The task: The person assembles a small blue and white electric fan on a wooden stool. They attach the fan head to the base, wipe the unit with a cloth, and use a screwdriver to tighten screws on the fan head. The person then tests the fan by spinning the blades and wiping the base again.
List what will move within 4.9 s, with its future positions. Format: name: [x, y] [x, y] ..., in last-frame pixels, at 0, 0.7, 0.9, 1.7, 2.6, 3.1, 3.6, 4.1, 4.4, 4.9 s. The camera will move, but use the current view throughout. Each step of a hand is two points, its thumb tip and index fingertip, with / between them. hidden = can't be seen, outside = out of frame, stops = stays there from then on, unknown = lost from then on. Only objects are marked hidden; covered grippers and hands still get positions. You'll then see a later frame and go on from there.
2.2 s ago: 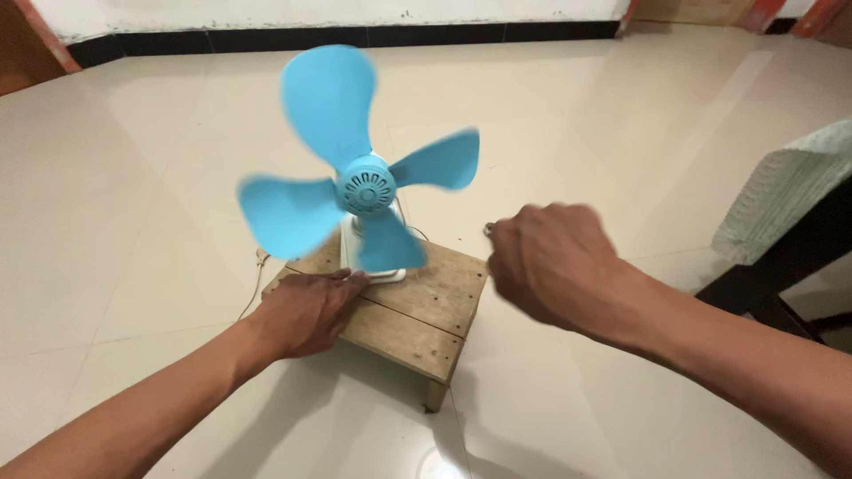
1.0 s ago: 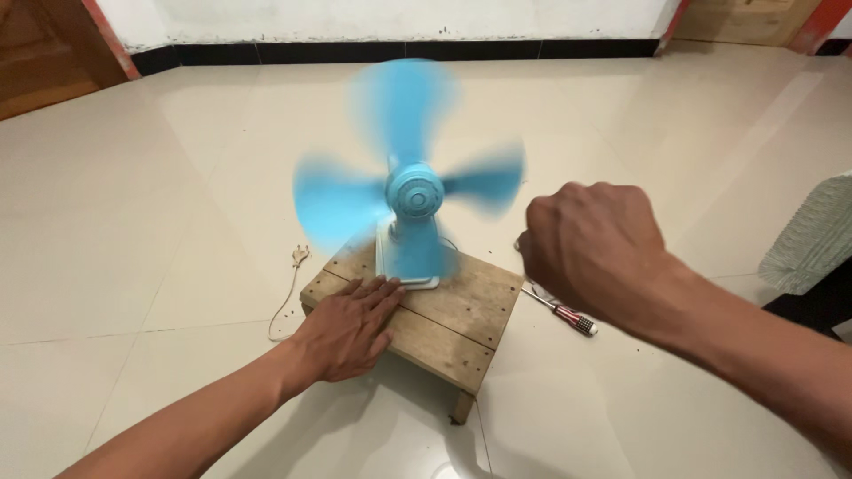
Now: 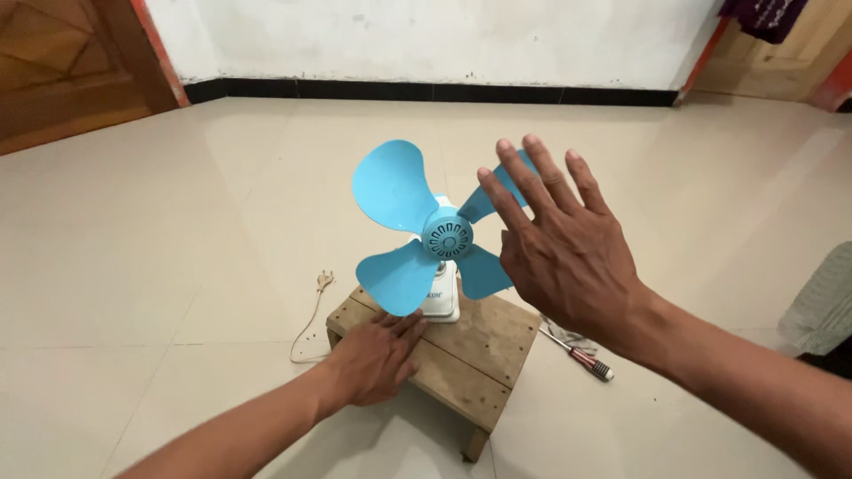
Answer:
small blue and white electric fan: [446, 239] [444, 237] [442, 239] [444, 234] [436, 241] [442, 237] [439, 237] [434, 244] [431, 255] [452, 245]
light grey wiping cloth: [570, 337] [570, 337] [570, 337] [570, 337] [570, 337] [570, 337] [570, 337] [570, 337] [624, 263] [628, 232]
left hand: [413, 368]/[417, 321] [418, 359]/[420, 319] [419, 356]/[420, 319] [418, 351]/[416, 330] [420, 350]/[418, 325] [423, 346]/[424, 322] [416, 344]/[420, 320] [425, 286]/[421, 272] [427, 263]/[422, 257] [421, 252]/[417, 249]
right hand: [514, 240]/[489, 175] [536, 307]/[546, 317] [528, 287]/[519, 259] [539, 302]/[555, 311] [502, 198]/[422, 156] [508, 366]/[492, 346] [520, 344]/[521, 337] [603, 326]/[607, 318] [598, 342]/[597, 327] [637, 254]/[645, 254]

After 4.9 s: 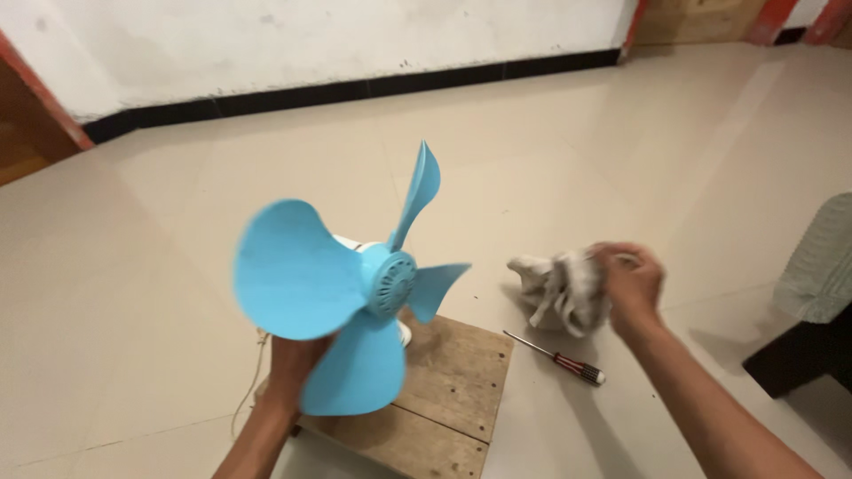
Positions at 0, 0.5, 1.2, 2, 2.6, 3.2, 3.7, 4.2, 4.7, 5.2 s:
small blue and white electric fan: [382, 282] [286, 234] [358, 228] [397, 239] [407, 242] [409, 239] [410, 240] [413, 240] [399, 231] [388, 226]
light grey wiping cloth: [566, 290] [472, 346] [440, 357] [462, 365] [406, 343] [406, 347] [400, 354] [406, 365] [444, 376] [415, 396]
left hand: [344, 300]/[340, 294] [329, 295]/[328, 296] [350, 274]/[341, 284] [379, 284]/[365, 293] [388, 286]/[368, 297] [380, 290]/[364, 299] [379, 294]/[367, 298] [374, 299]/[367, 304] [374, 291]/[352, 308] [386, 289]/[352, 318]
right hand: [598, 250]/[606, 247] [514, 267]/[496, 258] [373, 318]/[367, 289] [388, 358]/[387, 320] [405, 326]/[406, 311] [399, 347]/[395, 325] [402, 365]/[396, 338] [417, 371]/[419, 352] [503, 319]/[511, 317] [383, 416]/[376, 397]

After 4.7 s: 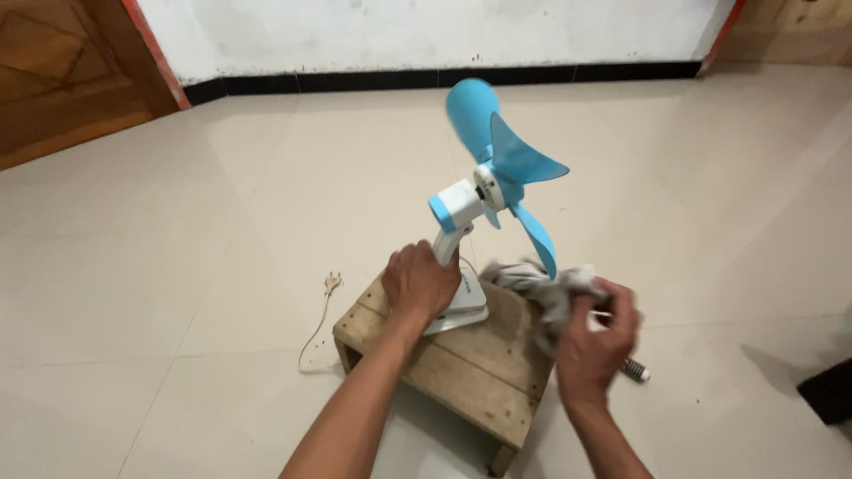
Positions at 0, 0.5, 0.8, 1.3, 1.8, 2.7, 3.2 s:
light grey wiping cloth: [552, 295] [516, 318] [527, 308] [508, 302] [506, 306] stops
right hand: [579, 284]/[587, 283] [457, 354]/[453, 337] [474, 348]/[464, 327] [451, 366]/[444, 349] [455, 362]/[447, 346] [455, 361]/[440, 348] [434, 360]/[426, 344]

